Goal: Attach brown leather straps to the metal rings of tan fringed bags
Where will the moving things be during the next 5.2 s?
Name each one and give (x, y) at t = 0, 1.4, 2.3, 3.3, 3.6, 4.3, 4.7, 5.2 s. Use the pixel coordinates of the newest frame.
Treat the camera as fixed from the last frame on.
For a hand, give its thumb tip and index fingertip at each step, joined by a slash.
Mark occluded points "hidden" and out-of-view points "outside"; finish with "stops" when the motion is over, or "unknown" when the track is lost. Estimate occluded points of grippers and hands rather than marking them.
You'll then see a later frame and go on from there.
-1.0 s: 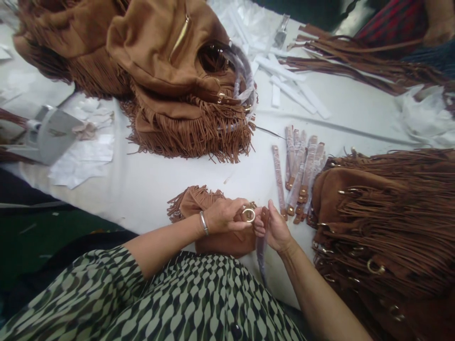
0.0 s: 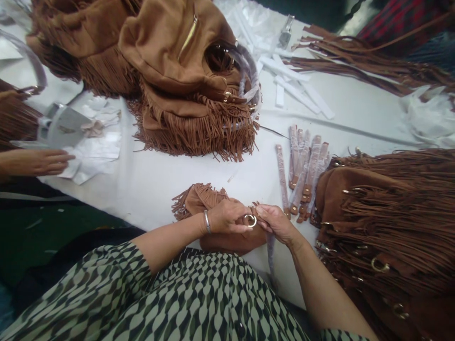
tan fringed bag: (222, 227) (221, 224) (235, 218) (231, 212) (243, 223) (238, 220) (235, 223) (232, 221)
plastic-wrapped brown leather strap: (271, 251) (277, 257) (287, 229) (287, 202) (295, 210) (268, 226) (262, 234) (254, 236)
left hand: (252, 228)/(250, 216) (258, 231)/(262, 215) (263, 200)/(258, 192) (267, 227)/(267, 228) (278, 221)/(269, 228) (283, 247)/(275, 247) (279, 259)/(271, 260) (271, 220)/(269, 233)
right hand: (258, 208)/(260, 221) (265, 227)/(261, 239) (269, 190)/(267, 203) (291, 223)/(293, 212) (295, 208)/(291, 213) (264, 199)/(260, 205) (265, 181)/(257, 188) (277, 235)/(272, 223)

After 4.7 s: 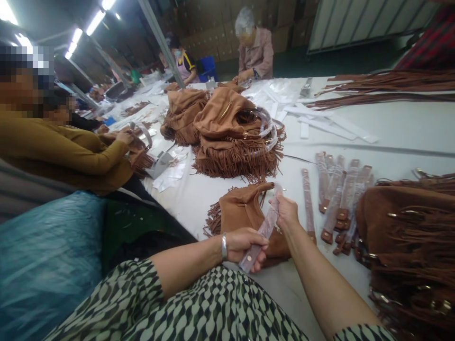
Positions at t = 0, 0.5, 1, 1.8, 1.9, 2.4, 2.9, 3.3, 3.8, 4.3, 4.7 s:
tan fringed bag: (242, 216) (240, 215) (248, 220) (244, 219) (236, 213) (198, 228) (192, 219) (195, 220) (200, 211) stops
plastic-wrapped brown leather strap: (264, 230) (257, 231) (301, 214) (300, 211) (291, 210) (252, 232) (246, 262) (240, 261) (248, 253) (254, 251) (256, 253)
left hand: (269, 242)/(265, 247) (273, 219)/(270, 229) (290, 213)/(292, 224) (278, 220)/(280, 223) (266, 214)/(269, 217) (229, 229)/(237, 224) (228, 247)/(234, 239) (232, 262)/(231, 247) (234, 244)/(236, 237) (234, 249)/(233, 241) (235, 252)/(234, 243)
right hand: (272, 190)/(266, 197) (272, 226)/(268, 215) (289, 232)/(293, 236) (300, 213)/(295, 220) (284, 207)/(281, 216) (240, 216)/(244, 230) (240, 240)/(243, 249) (230, 238)/(236, 253) (247, 226)/(247, 238) (248, 228)/(250, 248) (249, 231)/(253, 251)

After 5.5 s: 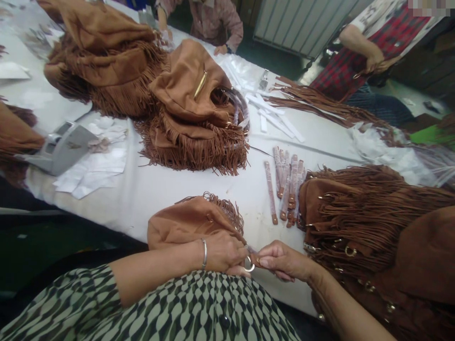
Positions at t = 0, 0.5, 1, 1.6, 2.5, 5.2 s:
tan fringed bag: (192, 225) (196, 223) (197, 223) (195, 225) (198, 226) (205, 95)
plastic-wrapped brown leather strap: (274, 265) (272, 269) (271, 274) (267, 275) (254, 259) (247, 102)
left hand: (252, 277)/(242, 261) (251, 284)/(241, 267) (251, 282)/(241, 265) (251, 277)/(239, 260) (247, 269)/(235, 255) (245, 100)/(244, 86)
right hand: (263, 262)/(270, 271) (267, 275)/(277, 285) (260, 268)/(275, 286) (254, 276)/(268, 297) (258, 267)/(261, 286) unknown

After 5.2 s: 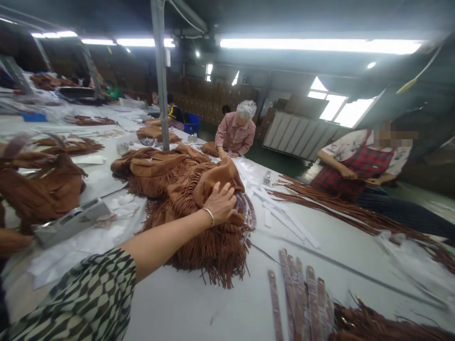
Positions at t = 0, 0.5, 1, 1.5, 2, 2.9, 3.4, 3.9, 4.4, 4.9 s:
plastic-wrapped brown leather strap: (276, 305) (276, 305) (276, 305) (276, 305) (275, 323) (232, 331) outside outside outside outside
left hand: (234, 211)/(234, 198) (211, 196)/(211, 183) (212, 206)/(212, 192) (214, 279)/(206, 289) (218, 325)/(218, 302) (247, 302)/(234, 311) outside outside outside outside

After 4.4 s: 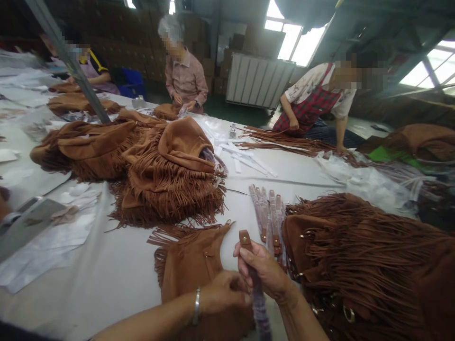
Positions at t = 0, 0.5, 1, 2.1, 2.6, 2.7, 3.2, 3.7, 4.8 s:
tan fringed bag: (193, 275) (205, 263) (202, 279) (193, 303) (185, 315) (184, 314) (187, 312) (188, 309) (189, 302)
plastic-wrapped brown leather strap: (256, 289) (250, 257) (263, 255) (253, 323) outside outside outside (234, 329) (238, 339)
left hand: (253, 294)/(247, 293) (242, 234)/(236, 246) (232, 225)/(227, 224) (227, 292)/(222, 277) (216, 307)/(222, 278) (213, 305)/(220, 275) (213, 310)/(218, 280) (214, 290)/(213, 274) (225, 286)/(222, 272)
right hand: (240, 250)/(236, 255) (237, 248)/(237, 253) (251, 234)/(251, 244) (227, 261)/(236, 271) (219, 281)/(225, 292) (219, 282)/(224, 295) (213, 288)/(221, 301) (224, 265)/(224, 277) (225, 269)/(226, 279)

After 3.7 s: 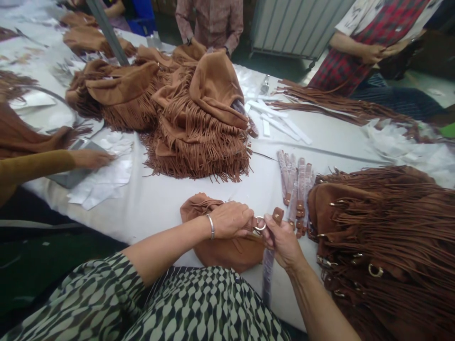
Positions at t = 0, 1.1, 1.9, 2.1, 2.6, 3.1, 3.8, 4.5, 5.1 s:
tan fringed bag: (224, 242) (225, 236) (220, 234) (221, 233) (215, 231) (215, 230) (222, 231) (221, 216) (216, 217)
plastic-wrapped brown leather strap: (269, 260) (273, 267) (279, 265) (282, 263) (289, 258) (281, 256) (276, 230) (282, 212) (259, 220)
left hand: (250, 232)/(248, 220) (261, 230)/(256, 220) (258, 242)/(253, 230) (258, 245)/(251, 233) (257, 251)/(253, 239) (259, 246)/(253, 230) (254, 205)/(253, 195) (272, 230)/(269, 229) (269, 232)/(267, 237)
right hand: (263, 213)/(261, 224) (265, 216)/(262, 225) (263, 217)/(267, 232) (263, 220)/(269, 234) (263, 228)/(275, 242) (263, 233)/(269, 247) (264, 199)/(260, 204) (280, 218)/(281, 219) (258, 200)/(257, 205)

